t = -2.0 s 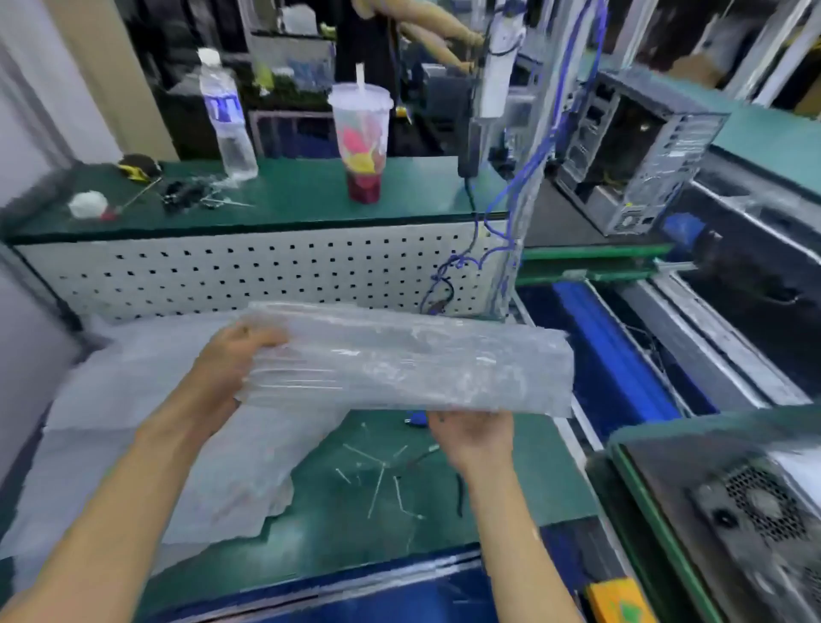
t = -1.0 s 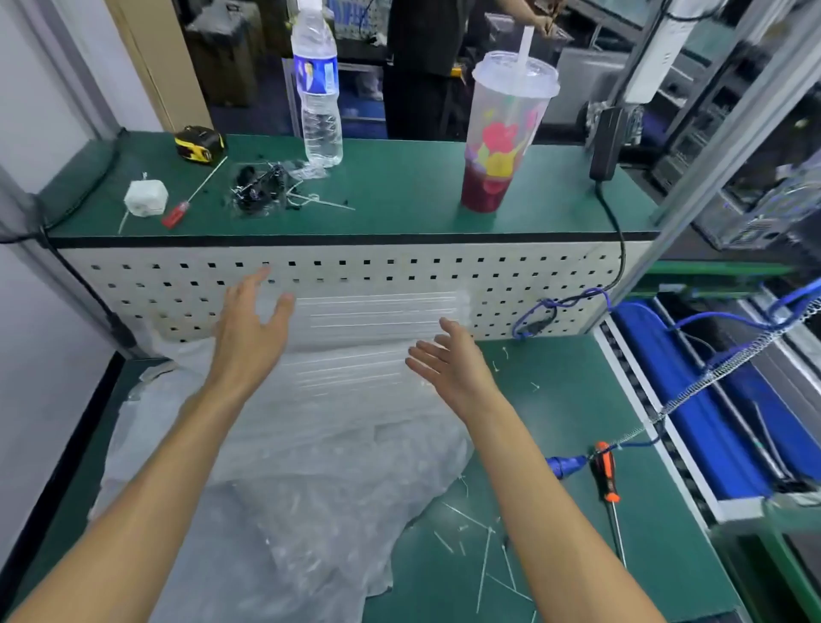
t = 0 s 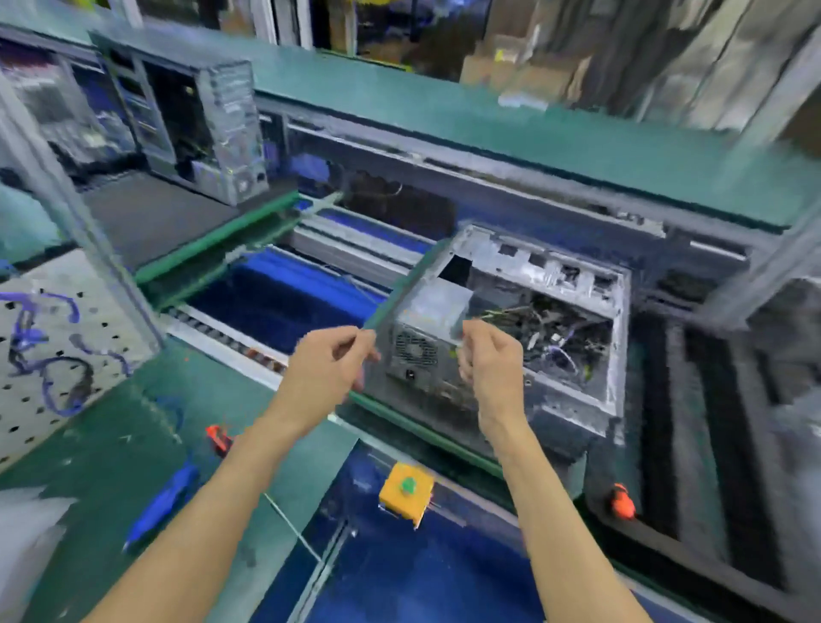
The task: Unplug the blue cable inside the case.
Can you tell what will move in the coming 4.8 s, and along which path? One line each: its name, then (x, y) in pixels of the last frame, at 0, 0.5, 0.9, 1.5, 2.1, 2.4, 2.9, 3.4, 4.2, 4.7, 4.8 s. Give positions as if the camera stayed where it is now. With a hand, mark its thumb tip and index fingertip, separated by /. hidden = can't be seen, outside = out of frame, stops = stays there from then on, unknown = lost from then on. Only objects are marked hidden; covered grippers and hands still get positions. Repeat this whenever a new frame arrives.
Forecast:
blue SATA cable: hidden (573, 334) (573, 334) (586, 343) (576, 345) (578, 342) (570, 337) (569, 333) (580, 353) (563, 332) (562, 332)
black power cable: hidden (586, 330) (586, 330) (586, 330) (586, 330) (586, 330) (586, 330) (580, 328) (571, 322) (564, 318) (562, 317)
left hand: (369, 334)/(374, 367) (513, 306)/(522, 301) (570, 321)/(565, 312) (587, 332)/(590, 340) (579, 321)/(579, 338) (578, 322)/(577, 336) (577, 322)/(577, 339) (592, 312)/(592, 326) (593, 314)/(583, 336) (559, 292)/(587, 311) (556, 299)/(581, 310)
right hand: (464, 324)/(485, 361) (596, 319)/(588, 323) (604, 316)/(622, 308) (612, 316)/(622, 296) (613, 317)/(620, 297) (613, 316)/(620, 296) (611, 315)/(603, 297) (607, 313)/(600, 296) (610, 316)/(602, 296) (623, 308)/(604, 298) (623, 308)/(604, 299)

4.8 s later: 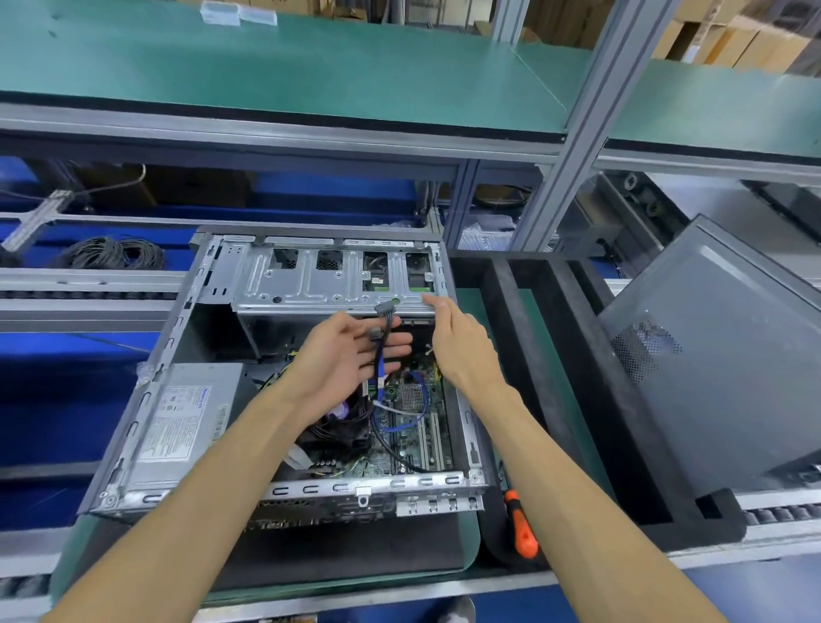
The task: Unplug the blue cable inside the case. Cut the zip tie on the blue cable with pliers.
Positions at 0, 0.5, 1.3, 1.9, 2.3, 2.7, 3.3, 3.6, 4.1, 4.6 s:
blue SATA cable: (382, 396) (373, 333) (446, 316) (387, 311) (438, 334) (459, 364) (381, 370) stops
black power cable: (381, 349) (366, 307) (425, 310) (360, 304) (402, 355) (443, 355) (349, 315) stops
white zip tie: (398, 410) (379, 357) hidden hidden (440, 323) (478, 362) (406, 346) stops
left hand: (364, 328)/(401, 327) (366, 290)/(374, 262) (414, 343)/(414, 356) (295, 237)/(321, 280) (329, 396)/(328, 408) (377, 362)/(385, 355) (300, 451)/(311, 434) (132, 612)/(184, 586) unknown
right hand: (448, 305)/(425, 293) (386, 335)/(382, 345) (476, 278)/(448, 297) (417, 277)/(384, 299) (454, 290)/(464, 334) (485, 353)/(475, 380) (515, 347)/(500, 376) (304, 441)/(296, 484) outside outside

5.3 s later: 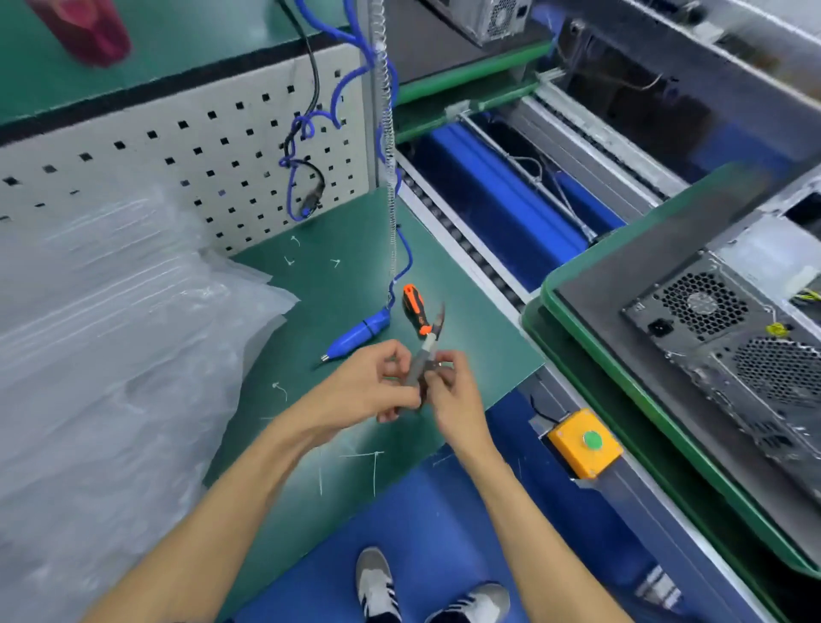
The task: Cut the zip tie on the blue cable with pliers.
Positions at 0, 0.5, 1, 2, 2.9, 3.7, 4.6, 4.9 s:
gray-handled cutting pliers: (425, 356) outside outside outside outside outside outside outside
left hand: (414, 405)/(403, 378) outside outside outside outside outside outside outside
right hand: (434, 378)/(427, 366) outside outside outside outside outside outside outside

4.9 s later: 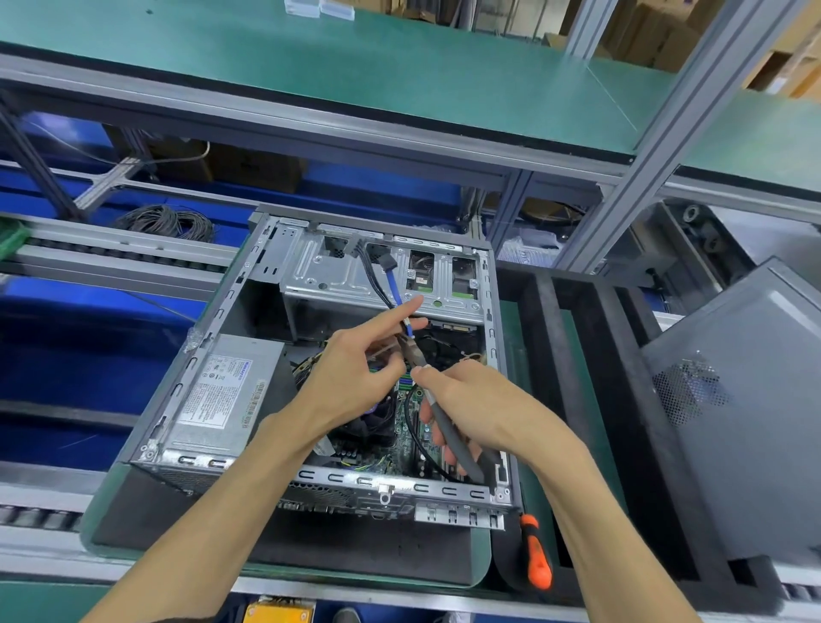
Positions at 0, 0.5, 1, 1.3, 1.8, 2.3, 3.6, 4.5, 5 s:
gray-handled cutting pliers: (430, 389) (448, 406) (452, 409) (451, 407) (451, 405) (449, 404) (444, 414) (439, 388) (435, 383)
blue SATA cable: (404, 321) (408, 339) (412, 344) (415, 344) (414, 343) (415, 341) (419, 345) (435, 314) (427, 310)
black power cable: (376, 283) (381, 289) (402, 291) (405, 291) (400, 288) (397, 286) (397, 288) (388, 268) (380, 265)
white zip tie: (396, 340) (396, 350) (395, 356) (397, 357) (395, 354) (395, 353) (395, 354) (406, 331) (401, 329)
left hand: (397, 357)/(423, 297) (400, 350)/(420, 312) (392, 365)/(431, 318) (396, 367)/(434, 320) (394, 361)/(428, 311) (395, 361)/(427, 309) (398, 361)/(433, 310) (413, 338)/(414, 277) (404, 339)/(413, 281)
right hand: (412, 370)/(426, 423) (431, 383)/(438, 441) (432, 390)/(441, 450) (431, 388)/(445, 447) (432, 390)/(443, 449) (435, 385)/(434, 447) (424, 393)/(443, 446) (417, 378)/(416, 413) (403, 381)/(435, 411)

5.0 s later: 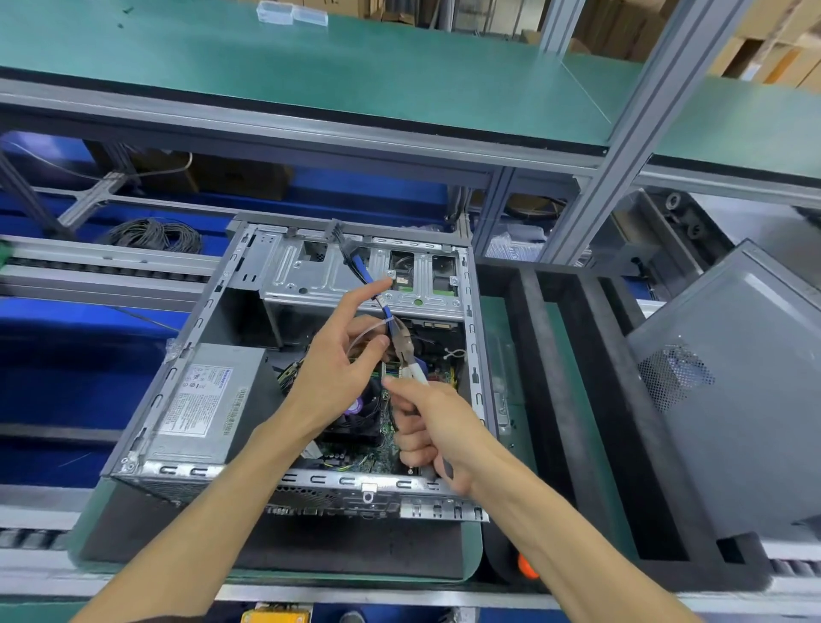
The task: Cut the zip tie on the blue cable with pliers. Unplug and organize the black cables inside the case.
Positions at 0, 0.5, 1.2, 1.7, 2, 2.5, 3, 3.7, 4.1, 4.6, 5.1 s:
gray-handled cutting pliers: (413, 380) (423, 384) (446, 346) (410, 357) (439, 353) (439, 349) outside outside outside outside outside
blue SATA cable: (385, 308) (373, 325) (383, 331) (391, 337) (366, 420) stops
black power cable: (355, 267) (350, 277) (342, 288) (357, 285) (290, 300) (307, 377) stops
white zip tie: (375, 329) hidden hidden hidden (332, 350) (183, 459) outside outside outside hidden hidden
left hand: (382, 339)/(387, 281) (384, 348)/(388, 290) (383, 331)/(386, 304) (382, 353)/(389, 312) (345, 339)/(346, 337) (321, 350)/(329, 339) outside outside outside outside (74, 571)/(106, 554)
right hand: (382, 381)/(413, 408) (411, 387)/(425, 414) (411, 353)/(404, 364) (385, 357)/(389, 368) (415, 350)/(421, 367) (415, 331)/(404, 359) outside/(117, 604) outside outside outside (116, 541)/(166, 468)

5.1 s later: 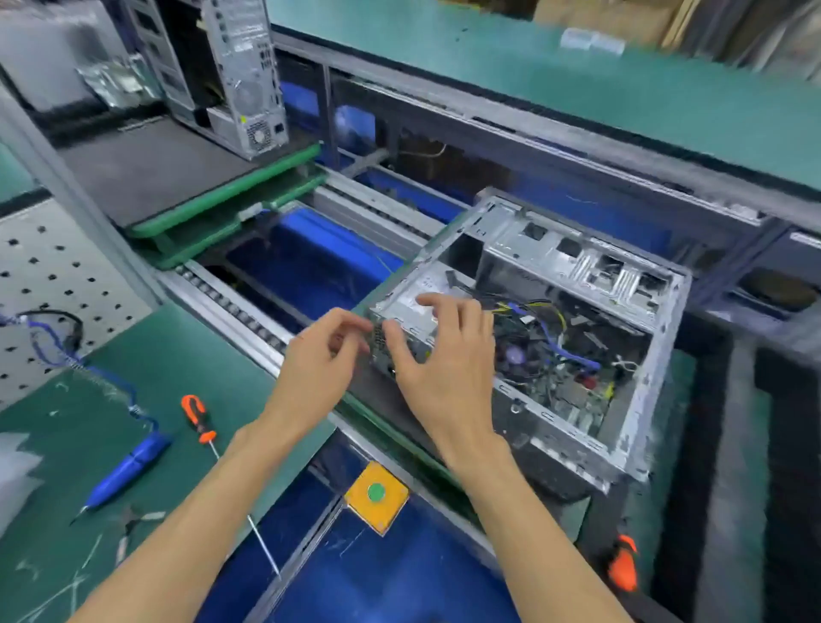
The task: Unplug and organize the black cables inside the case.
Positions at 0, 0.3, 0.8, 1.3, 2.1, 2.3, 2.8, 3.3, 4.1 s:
blue SATA cable: (549, 344) (549, 344) (579, 332) (657, 288) (623, 243) (623, 243) (623, 243) (579, 311) (585, 312)
black power cable: (494, 298) (494, 298) (550, 316) (560, 212) (575, 285) (563, 299) (525, 303) (508, 358) (496, 356)
left hand: (353, 336)/(374, 333) (489, 322)/(505, 325) (562, 339)/(577, 341) (569, 213)/(584, 224) (549, 319)/(550, 308) (578, 305)/(571, 315) (576, 288)/(557, 301) (507, 319)/(533, 331) (537, 320)/(525, 324)
right hand: (392, 322)/(420, 304) (551, 329)/(565, 318) (563, 345)/(559, 341) (640, 311)/(648, 300) (622, 241)/(596, 264) (599, 251)/(583, 283) (607, 279)/(588, 309) (550, 339)/(568, 366) (562, 334)/(557, 330)

